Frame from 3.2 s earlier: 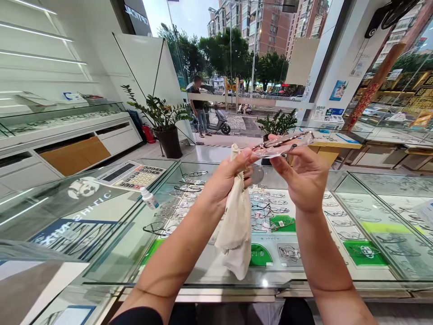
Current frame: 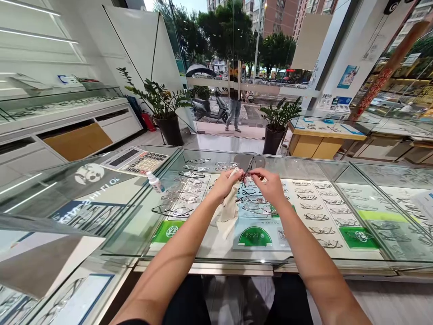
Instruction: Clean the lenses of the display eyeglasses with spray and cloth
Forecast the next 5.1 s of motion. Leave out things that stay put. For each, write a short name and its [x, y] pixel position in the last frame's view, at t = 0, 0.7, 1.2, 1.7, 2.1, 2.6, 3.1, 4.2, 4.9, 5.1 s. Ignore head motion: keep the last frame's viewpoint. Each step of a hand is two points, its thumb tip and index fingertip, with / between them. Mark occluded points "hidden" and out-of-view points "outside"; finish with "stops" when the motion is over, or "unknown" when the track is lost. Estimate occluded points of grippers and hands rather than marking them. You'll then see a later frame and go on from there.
black round-rimmed eyeglasses: [247, 173] [245, 176] [250, 179] [251, 177] [251, 171] [253, 170] [262, 167] [267, 172] [263, 171] [257, 172]
beige cleaning cloth: [228, 208] [228, 209] [224, 203] [224, 201] [226, 199] [227, 213] [227, 214] hidden [239, 199] [235, 203]
small white spray bottle: [155, 182] [155, 182] [155, 182] [155, 182] [155, 182] [155, 182] [155, 182] hidden [235, 172] [229, 173]
left hand: [244, 171]/[243, 181] [247, 175]/[243, 178] [224, 161]/[225, 168] [202, 156]/[229, 157] [208, 154]/[233, 161] [250, 183]/[254, 184] [241, 173]/[248, 178] unknown
right hand: [253, 176]/[249, 174] [251, 173]/[251, 175] [256, 179]/[256, 181] [256, 178]/[256, 180] [258, 176]/[257, 177] [263, 175]/[262, 173] [275, 167]/[274, 169] [279, 168]/[278, 169] [268, 169]/[268, 167] [260, 172]/[260, 172]

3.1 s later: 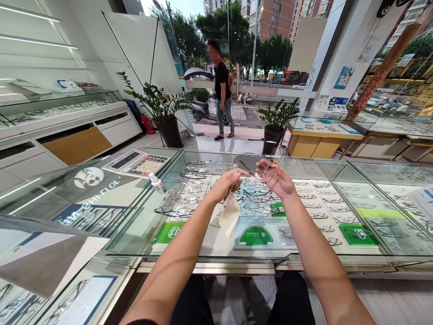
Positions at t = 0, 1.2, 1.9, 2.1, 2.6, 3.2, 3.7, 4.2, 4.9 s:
black round-rimmed eyeglasses: [261, 166] [267, 171] [263, 170] [257, 171] [246, 176] [246, 177] [253, 171] [255, 168] [261, 167]
beige cleaning cloth: [229, 211] hidden [240, 197] [237, 200] [233, 194] [238, 196] [236, 196] [240, 200] [131, 211]
small white spray bottle: [157, 183] hidden [235, 171] [230, 173] [233, 172] [233, 172] [236, 173] [243, 180] [147, 159]
right hand: [274, 166]/[273, 168] [278, 167]/[277, 168] [268, 167]/[267, 166] [260, 171]/[260, 171] [247, 178]/[248, 178] [246, 179]/[247, 180] [251, 174]/[252, 175] [257, 170]/[259, 171] [262, 167]/[264, 168]

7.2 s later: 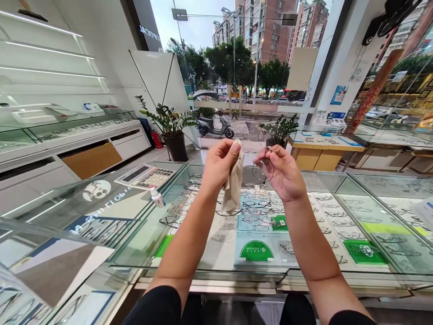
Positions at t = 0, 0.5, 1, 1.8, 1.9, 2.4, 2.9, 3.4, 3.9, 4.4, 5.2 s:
black round-rimmed eyeglasses: [262, 162] [255, 158] [271, 155] [269, 157] [268, 157] [266, 157] stops
beige cleaning cloth: [233, 181] [247, 184] [257, 174] [249, 171] [249, 171] [246, 176] [240, 175] [254, 180] stops
left hand: [243, 143]/[240, 149] [244, 143]/[243, 153] [257, 154]/[255, 152] [243, 145]/[242, 154] [242, 144]/[242, 153] [248, 146]/[242, 153] [243, 147]/[239, 154] [257, 159]/[251, 164] [265, 162]/[254, 155] [271, 169]/[268, 166] [268, 168]/[268, 163]
right hand: [271, 154]/[270, 156] [257, 159]/[258, 160] [276, 148]/[275, 151] [273, 151]/[273, 153] [272, 152]/[272, 153] [270, 153]/[270, 154] [269, 150]/[268, 152] [266, 150]/[266, 152] stops

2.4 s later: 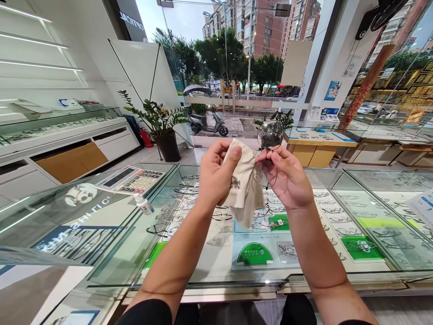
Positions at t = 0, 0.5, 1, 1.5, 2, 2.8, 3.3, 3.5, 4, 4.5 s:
beige cleaning cloth: [244, 181] [236, 180] [252, 185] [254, 182] [256, 180] [255, 182] [251, 184] [257, 184] [256, 183] [249, 187]
left hand: [244, 146]/[238, 154] [239, 148]/[234, 155] [255, 161]/[248, 166] [264, 164]/[252, 156] [273, 173]/[268, 168] [269, 171]/[268, 164] [261, 159]/[265, 171] [267, 171]/[268, 168] [272, 176]/[270, 161] [257, 158]/[262, 170]
right hand: [272, 155]/[271, 155] [270, 150]/[268, 152] [265, 150]/[265, 152] [266, 150]/[266, 152] [267, 148]/[266, 152] [264, 149]/[264, 154] [264, 151]/[264, 155] [267, 149]/[266, 154] [266, 150]/[265, 155] [262, 155]/[263, 157]

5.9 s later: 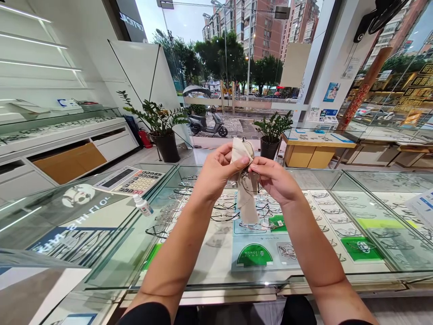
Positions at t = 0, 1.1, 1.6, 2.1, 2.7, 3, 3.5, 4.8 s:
black round-rimmed eyeglasses: [248, 167] [249, 171] [247, 172] [251, 172] [249, 174] [247, 171] [248, 169] [258, 158]
beige cleaning cloth: [244, 181] [244, 180] [242, 186] [250, 184] [245, 186] [242, 182] [246, 180] [221, 181]
left hand: [251, 158]/[245, 148] [244, 152]/[244, 155] [246, 151]/[245, 158] [250, 169]/[249, 159] [255, 158]/[248, 158] [243, 148]/[244, 158] [255, 162]/[248, 152] [239, 153]/[236, 149]
right hand: [249, 165]/[251, 170] [250, 168]/[252, 174] [248, 173]/[249, 178] [257, 170]/[257, 176] [250, 172]/[249, 177] [247, 171]/[247, 175] [250, 167]/[250, 171] [265, 160]/[265, 167]

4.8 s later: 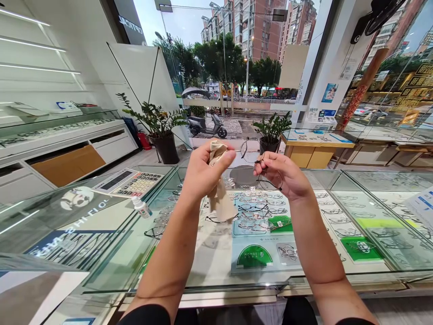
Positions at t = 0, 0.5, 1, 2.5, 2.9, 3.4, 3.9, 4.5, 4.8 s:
black round-rimmed eyeglasses: [256, 159] [258, 171] [246, 150] [250, 146] [250, 145] [254, 144] [255, 144] [250, 144] [251, 143]
beige cleaning cloth: [219, 182] [223, 184] [209, 177] [209, 177] [209, 176] [213, 183] [213, 183] [213, 174] [214, 178]
left hand: [237, 154]/[234, 150] [255, 182]/[245, 151] [236, 160]/[211, 138] [240, 161]/[217, 138] [241, 161]/[218, 135] [240, 156]/[225, 137] [241, 156]/[227, 137] [242, 159]/[219, 136] [242, 157]/[222, 135]
right hand: [263, 160]/[263, 168] [265, 169]/[267, 177] [280, 165]/[275, 149] [274, 159]/[277, 137] [271, 161]/[277, 137] [270, 161]/[282, 136] [270, 161]/[282, 137] [270, 158]/[278, 137] [271, 157]/[280, 137]

